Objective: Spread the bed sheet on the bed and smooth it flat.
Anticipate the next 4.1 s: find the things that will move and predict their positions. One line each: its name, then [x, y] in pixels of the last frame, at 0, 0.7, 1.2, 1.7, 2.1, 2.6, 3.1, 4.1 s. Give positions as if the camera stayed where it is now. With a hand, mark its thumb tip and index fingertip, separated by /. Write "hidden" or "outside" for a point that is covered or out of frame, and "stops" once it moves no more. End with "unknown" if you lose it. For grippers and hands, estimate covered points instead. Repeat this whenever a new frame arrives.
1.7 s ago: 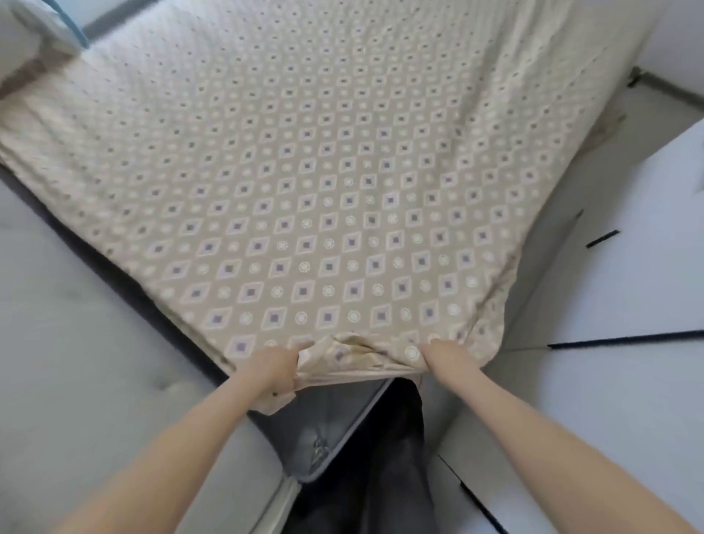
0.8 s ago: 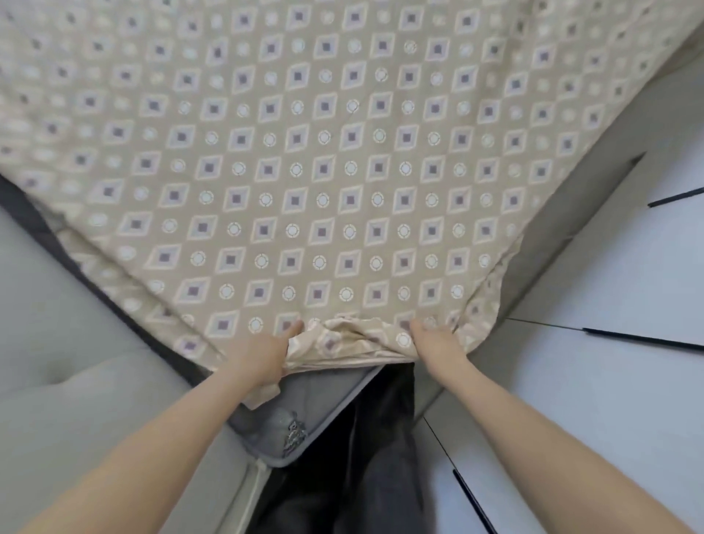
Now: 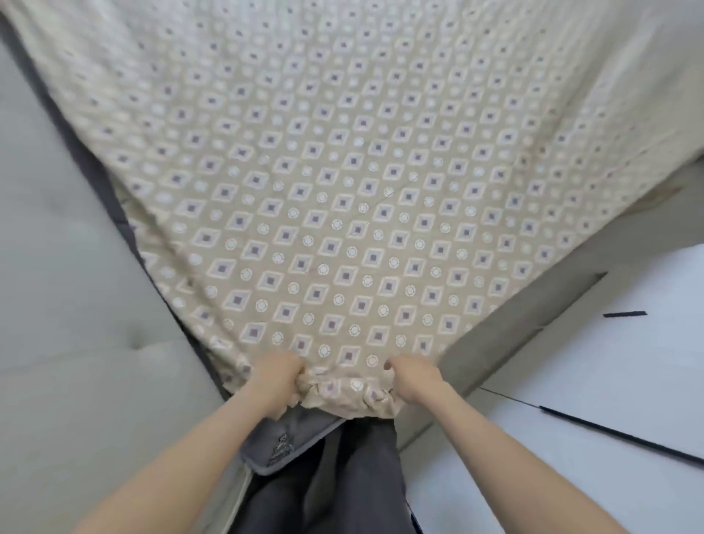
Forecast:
beige diamond-patterned bed sheet: [357, 138] [297, 124] [278, 206] [296, 228] [286, 269] [264, 320] [274, 315] [262, 329]
left hand: [286, 384]/[295, 370] [280, 383]/[286, 390] [305, 393]/[326, 405] [312, 418]/[317, 409] [299, 457]/[301, 466] outside [295, 463]/[266, 491] [261, 488]/[244, 499]
right hand: [404, 375]/[387, 361] [334, 315]/[322, 328] [306, 344]/[300, 352] [305, 356]/[295, 369] [293, 409]/[264, 438] [284, 459]/[259, 491] [276, 423]/[250, 441] [269, 430]/[242, 455]

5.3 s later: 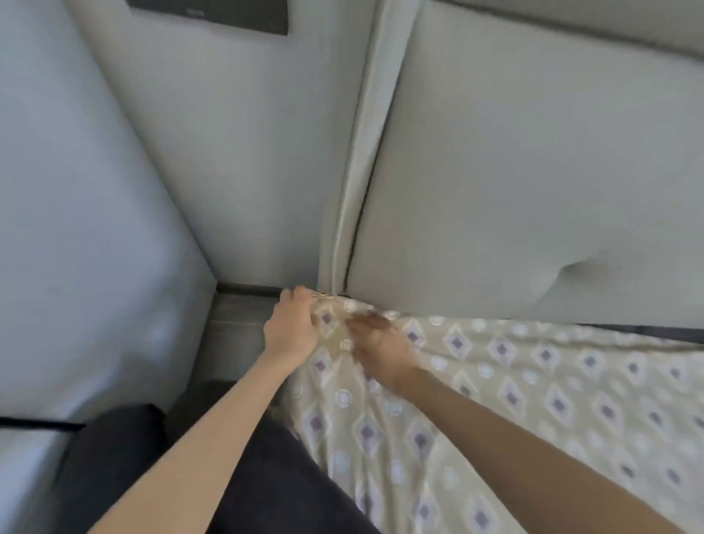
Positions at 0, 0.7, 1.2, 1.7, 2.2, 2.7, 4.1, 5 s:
beige diamond-patterned bed sheet: [572, 424] [656, 476] [568, 503] [571, 506] [564, 512] [566, 517] [535, 512] [502, 476]
left hand: [314, 312]/[309, 294] [384, 351]/[395, 306] [378, 342]/[392, 334] [395, 352]/[397, 345] [380, 334]/[381, 336] [360, 322]/[372, 319] [358, 337]/[357, 312] [340, 320]/[349, 302]
right hand: [360, 343]/[344, 320] [460, 348]/[460, 324] [470, 358]/[471, 365] [456, 374]/[461, 377] [455, 369]/[445, 371] [458, 345]/[470, 343] [450, 393]/[440, 369] [441, 331]/[443, 341]

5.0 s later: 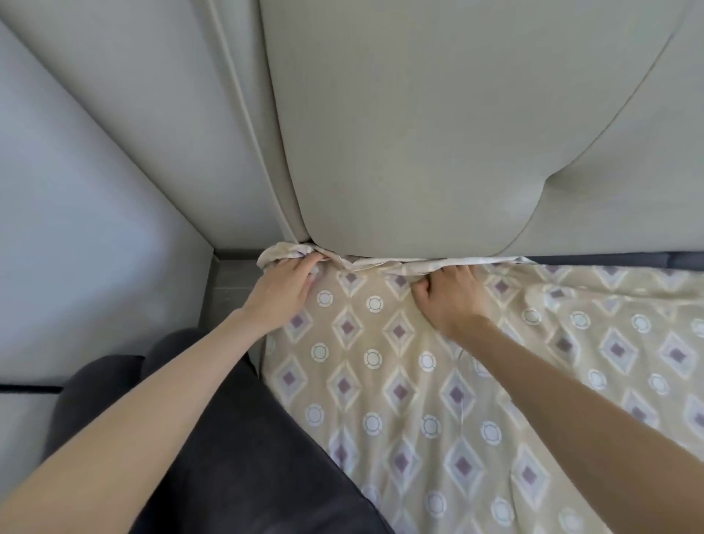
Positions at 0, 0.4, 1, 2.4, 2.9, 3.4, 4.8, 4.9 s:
beige diamond-patterned bed sheet: [489, 424] [483, 429] [463, 409] [433, 390] [427, 383] [415, 378] [575, 432] [577, 428]
left hand: [311, 272]/[322, 252] [296, 265]/[286, 248] [265, 257]/[276, 263] [285, 242]/[298, 251] [277, 250]/[289, 256] [283, 255]/[290, 259] [475, 304]/[494, 302] [487, 306]/[506, 302]
right hand: [425, 276]/[431, 287] [413, 299]/[401, 278] [381, 279]/[387, 277] [348, 286]/[322, 255] [335, 273]/[320, 257] [333, 269]/[313, 255] [571, 286]/[580, 270] [580, 286]/[584, 272]

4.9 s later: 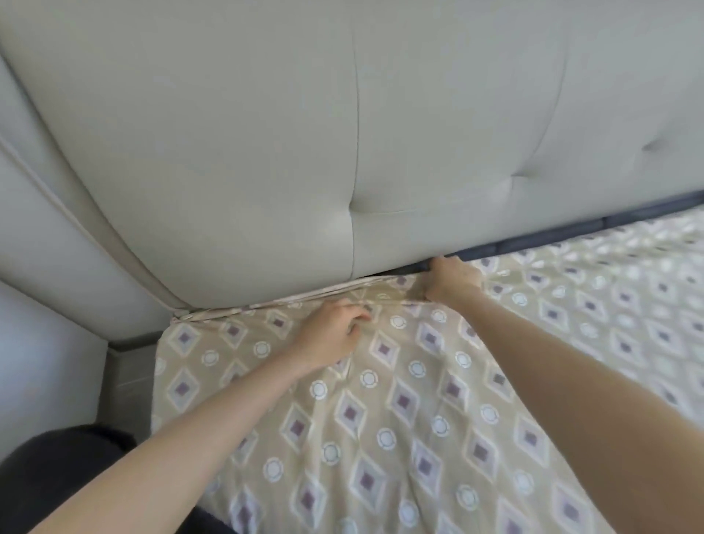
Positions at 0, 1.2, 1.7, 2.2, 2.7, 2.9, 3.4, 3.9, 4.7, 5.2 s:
beige diamond-patterned bed sheet: [456, 407] [448, 406] [444, 406] [425, 410] [425, 427] [417, 427] [400, 419] [376, 430] [451, 407] [549, 371]
left hand: [356, 322]/[373, 314] [372, 295]/[365, 274] [351, 303]/[349, 273] [338, 308]/[323, 288] [287, 327]/[275, 293] [274, 332]/[243, 302] [273, 330]/[247, 306] [223, 334]/[210, 306] [329, 324]/[338, 292] [447, 294]/[459, 272]
right hand: [432, 286]/[434, 274] [410, 282]/[411, 260] [403, 288]/[403, 262] [371, 297]/[366, 277] [349, 311]/[335, 277] [342, 314]/[332, 279] [322, 306]/[325, 286] [271, 321]/[251, 291] [408, 291]/[407, 270] [527, 261]/[528, 240]

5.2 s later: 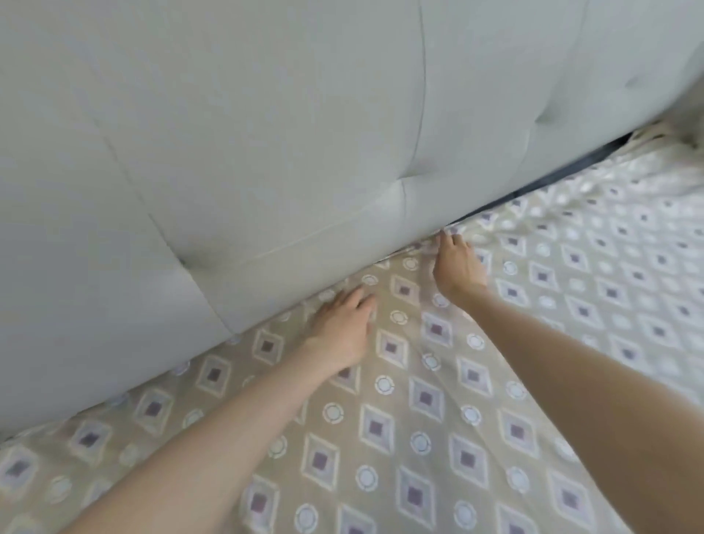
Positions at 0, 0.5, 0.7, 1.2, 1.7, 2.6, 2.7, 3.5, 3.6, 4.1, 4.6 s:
beige diamond-patterned bed sheet: [484, 380] [482, 370] [470, 366] [473, 361] [488, 353] [503, 346] [501, 344] [496, 366] [473, 385] [378, 427] [306, 446]
left hand: [364, 318]/[375, 287] [391, 299]/[405, 271] [400, 298]/[410, 267] [410, 285]/[400, 247] [410, 286]/[390, 245] [410, 288]/[384, 250] [412, 287]/[386, 251] [300, 316]/[303, 287] [269, 329]/[276, 303] [96, 427]/[113, 386] outside
right hand: [446, 258]/[443, 234] [460, 237]/[453, 241] [463, 234]/[449, 234] [455, 235]/[459, 222] [429, 248]/[428, 229] [458, 223]/[471, 205] [457, 220]/[470, 206] [365, 291]/[359, 262] [335, 307]/[329, 276] [195, 378]/[193, 348] [78, 455]/[42, 420]

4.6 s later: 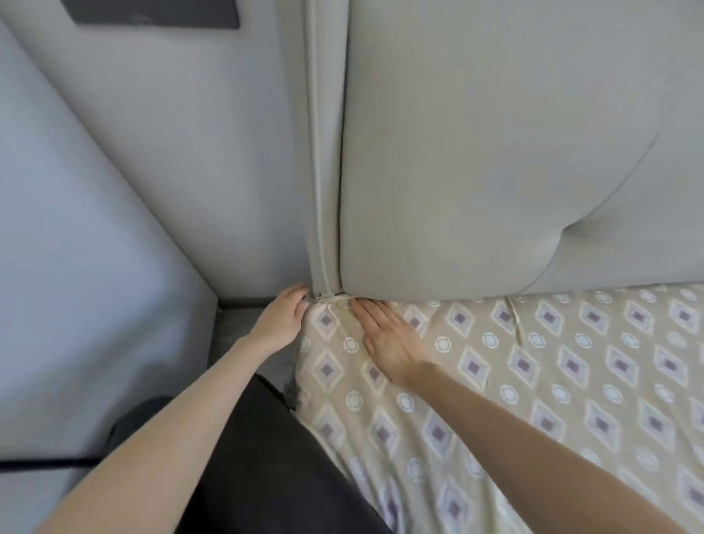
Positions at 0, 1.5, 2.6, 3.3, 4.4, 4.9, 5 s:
beige diamond-patterned bed sheet: [561, 407] outside stops
left hand: [304, 301]/[308, 289] [356, 240]/[348, 249] unknown
right hand: [369, 331]/[355, 297] [471, 257]/[438, 249] unknown

